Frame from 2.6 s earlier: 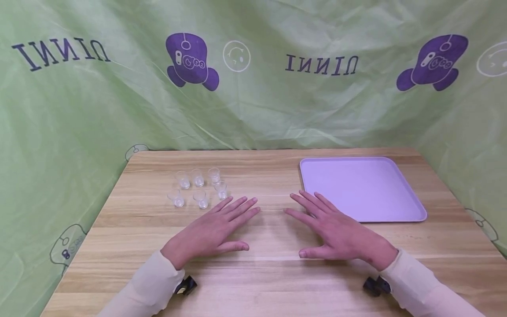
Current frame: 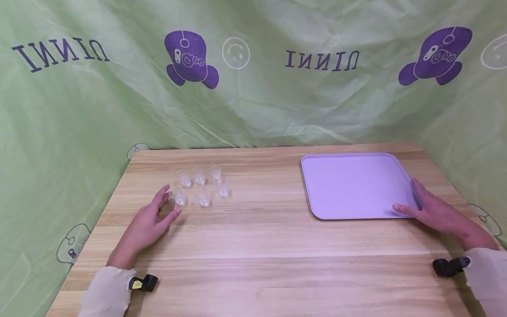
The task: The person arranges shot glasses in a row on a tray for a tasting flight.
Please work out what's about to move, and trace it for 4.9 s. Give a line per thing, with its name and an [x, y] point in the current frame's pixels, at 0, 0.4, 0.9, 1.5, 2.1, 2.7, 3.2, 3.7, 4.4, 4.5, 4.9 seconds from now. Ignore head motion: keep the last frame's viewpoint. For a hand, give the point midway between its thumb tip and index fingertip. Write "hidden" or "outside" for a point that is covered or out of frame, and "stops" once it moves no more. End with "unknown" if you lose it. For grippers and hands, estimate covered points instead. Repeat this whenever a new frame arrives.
purple rectangular tray: [360, 184] [360, 184] [360, 184] [351, 184] [344, 185] [336, 184] stops
clear shot glass: [179, 197] [179, 197] [179, 197] [179, 197] [179, 197] [176, 196] [172, 181] [222, 171] [296, 178] [306, 179] [336, 176]
left hand: [172, 198] [173, 199] [174, 197] [176, 196] [176, 195] [173, 193] [170, 178] [221, 171] [300, 180] [310, 182] [342, 177]
right hand: [408, 191] [410, 199] [409, 201] [401, 199] [394, 200] [386, 198] stops

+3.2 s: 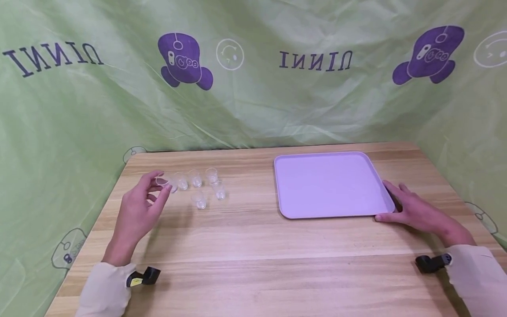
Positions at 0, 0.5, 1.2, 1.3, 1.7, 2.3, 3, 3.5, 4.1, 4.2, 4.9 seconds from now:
clear shot glass: [166, 184] [216, 173] [291, 178] [302, 180] [331, 176] [355, 170] [364, 170] [365, 170] [363, 170] [363, 170] [364, 174]
left hand: [165, 181] [216, 173] [295, 181] [305, 182] [338, 177] [361, 171] [371, 168] [373, 166] [368, 168] [368, 167] [346, 177]

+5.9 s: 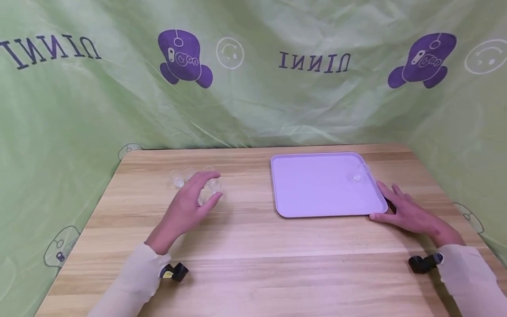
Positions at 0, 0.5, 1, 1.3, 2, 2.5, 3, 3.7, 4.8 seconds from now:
clear shot glass: [197, 197] [197, 197] [197, 197] [197, 197] [195, 196] [195, 197] [193, 197] [210, 190] [266, 184]
left hand: [220, 186] [201, 192] [199, 194] [200, 195] [199, 196] [197, 197] [195, 198] [215, 194] [272, 187]

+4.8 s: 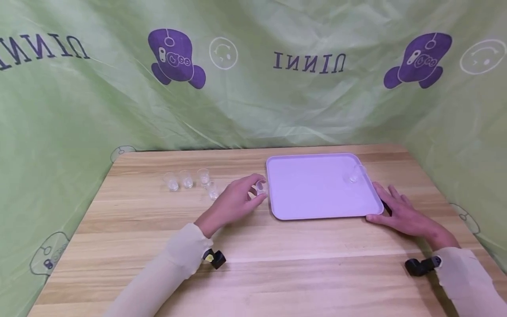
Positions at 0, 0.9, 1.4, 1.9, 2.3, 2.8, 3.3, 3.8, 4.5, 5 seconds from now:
clear shot glass: [261, 187] [313, 177] [334, 175] [340, 172] [343, 172] stops
left hand: [267, 190] [319, 180] [339, 177] [346, 174] [349, 172] [350, 174] [348, 174] [345, 171] [279, 169] [195, 168]

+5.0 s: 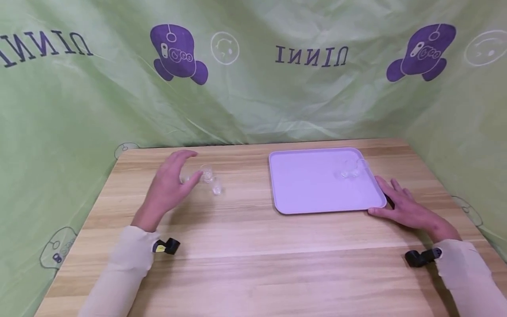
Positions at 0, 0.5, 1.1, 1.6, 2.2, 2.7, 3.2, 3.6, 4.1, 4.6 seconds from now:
clear shot glass: [175, 178] [175, 178] [175, 178] [174, 178] [163, 174] [169, 162] [200, 157] [230, 160] [258, 164] [281, 171]
left hand: [198, 163] [173, 170] [175, 173] [175, 173] [166, 168] [173, 161] [204, 156] [235, 161] [263, 166] [286, 175]

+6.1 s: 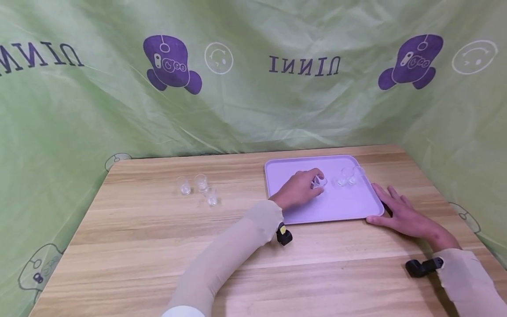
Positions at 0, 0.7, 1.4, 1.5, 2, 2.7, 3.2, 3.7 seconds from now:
clear shot glass: [319, 181] [327, 179] stops
left hand: [325, 185] [333, 181] [334, 181] [335, 181] [336, 180] [336, 180] [335, 177] [322, 177]

